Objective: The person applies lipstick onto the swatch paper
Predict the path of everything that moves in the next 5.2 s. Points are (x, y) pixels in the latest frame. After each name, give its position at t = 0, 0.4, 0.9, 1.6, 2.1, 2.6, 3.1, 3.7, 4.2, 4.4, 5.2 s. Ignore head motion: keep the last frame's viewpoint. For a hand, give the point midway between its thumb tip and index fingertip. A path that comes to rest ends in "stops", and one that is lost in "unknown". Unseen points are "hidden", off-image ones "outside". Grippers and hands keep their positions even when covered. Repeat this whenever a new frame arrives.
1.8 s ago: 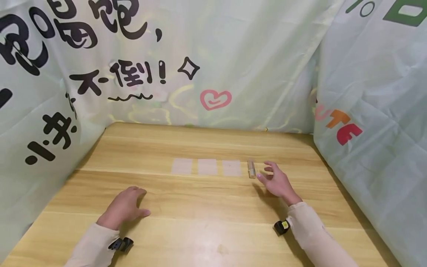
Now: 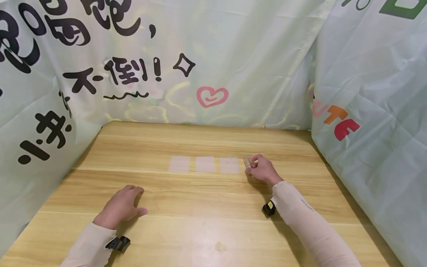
red lipstick in a silver tube: (248, 166) (248, 166) (250, 163) (247, 157) (240, 157) (235, 162) (229, 168) (222, 172) stops
clear lipstick cap: (247, 162) (246, 161) (247, 159) (242, 153) (234, 155) (229, 161) (222, 167) (215, 171) stops
left hand: (147, 203) (152, 199) (163, 184) (183, 170) (201, 164) (212, 165) (216, 167) (221, 175) stops
right hand: (253, 166) (253, 166) (254, 161) (251, 158) (246, 158) (239, 162) (234, 167) (227, 172) stops

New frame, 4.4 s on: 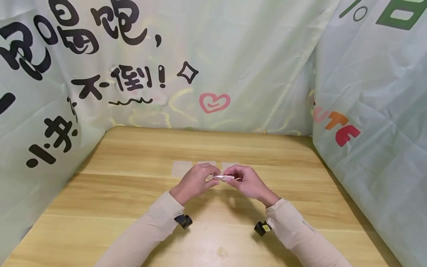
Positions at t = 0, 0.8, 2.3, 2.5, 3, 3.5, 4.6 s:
red lipstick in a silver tube: (224, 177) (225, 177) (232, 173) stops
clear lipstick cap: (217, 177) (216, 177) (209, 178) (209, 180) (210, 187) (209, 193) (208, 198)
left hand: (223, 180) (223, 180) (216, 181) (215, 183) (215, 189) (213, 194) (210, 202)
right hand: (228, 179) (228, 179) (236, 175) stops

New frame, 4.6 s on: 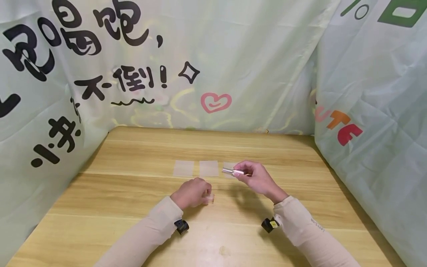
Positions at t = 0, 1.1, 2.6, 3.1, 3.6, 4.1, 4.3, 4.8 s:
red lipstick in a silver tube: (233, 171) (232, 170) (225, 168) stops
left hand: (212, 202) (217, 192) (221, 164) stops
right hand: (237, 174) (235, 173) (229, 168) stops

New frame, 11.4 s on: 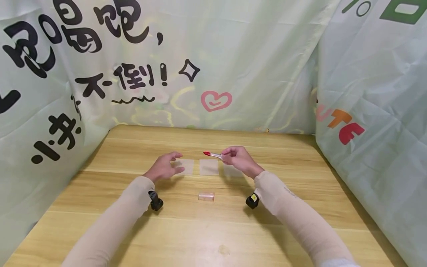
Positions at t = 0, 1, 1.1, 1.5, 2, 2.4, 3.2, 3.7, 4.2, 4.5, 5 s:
red lipstick in a silver tube: (215, 155) (203, 157) (203, 157) (199, 158) (196, 159) (193, 159) (190, 159) stops
right hand: (224, 157) (212, 158) (211, 158) (208, 158) (204, 159) (201, 158) (197, 158) stops

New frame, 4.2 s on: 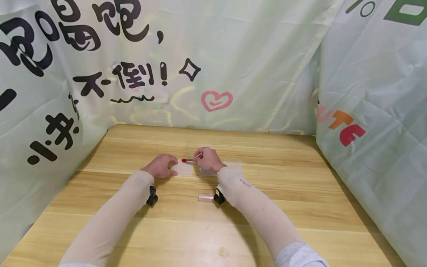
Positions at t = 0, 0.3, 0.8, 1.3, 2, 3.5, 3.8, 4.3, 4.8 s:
red lipstick in a silver tube: (189, 160) (190, 161) (190, 162) (190, 163) (191, 166) (191, 167) (193, 165) (198, 162) (209, 160)
left hand: (180, 169) (180, 169) (180, 169) (180, 169) (180, 169) (180, 170) (180, 169) (185, 166) (193, 164)
right hand: (196, 160) (196, 160) (197, 161) (197, 163) (198, 165) (198, 165) (200, 163) (207, 159) (218, 158)

